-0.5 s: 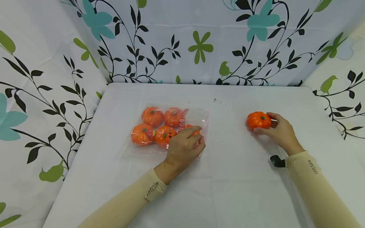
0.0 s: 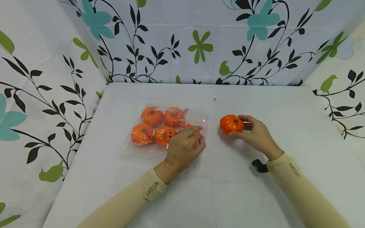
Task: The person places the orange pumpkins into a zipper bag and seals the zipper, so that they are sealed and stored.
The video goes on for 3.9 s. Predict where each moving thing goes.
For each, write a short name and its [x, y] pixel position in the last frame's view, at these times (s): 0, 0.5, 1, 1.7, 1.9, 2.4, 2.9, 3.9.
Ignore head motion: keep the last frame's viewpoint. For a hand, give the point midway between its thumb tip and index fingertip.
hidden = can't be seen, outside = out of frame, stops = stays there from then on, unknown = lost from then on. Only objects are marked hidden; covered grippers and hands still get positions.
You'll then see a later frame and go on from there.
small orange pumpkin: [232, 125] [212, 126] [208, 128] [207, 122] [206, 120] [202, 116] [199, 118] [193, 119]
clear zipper bag of pumpkins: [168, 129] [168, 129] [167, 128] [169, 130] [170, 131] [170, 133] [169, 135] [170, 137]
right hand: [230, 125] [210, 126] [207, 128] [207, 120] [207, 118] [205, 116] [203, 119] [204, 119]

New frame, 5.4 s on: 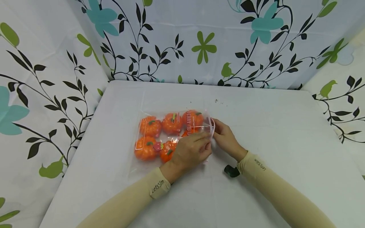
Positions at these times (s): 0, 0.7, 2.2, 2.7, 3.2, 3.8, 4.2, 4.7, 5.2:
clear zipper bag of pumpkins: [171, 137] [170, 138] [173, 128] stops
left hand: [207, 139] [208, 143] [170, 120] [178, 117] [200, 150] [200, 157] [199, 156] [200, 153] [200, 153]
right hand: [205, 124] [201, 128] [215, 140] [204, 147] [200, 152] [200, 153] [199, 154] [200, 151] [202, 142]

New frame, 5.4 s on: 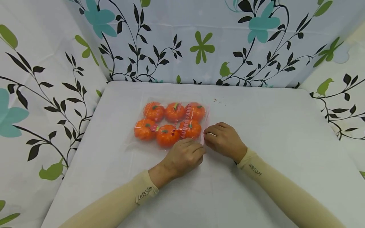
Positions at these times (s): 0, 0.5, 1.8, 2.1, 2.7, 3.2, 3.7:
left hand: [201, 151] [201, 149] [198, 144] [197, 142] [195, 144] [194, 145] [197, 146]
right hand: [202, 136] [204, 126] [205, 106] [205, 108] [205, 105] [203, 101] [203, 99]

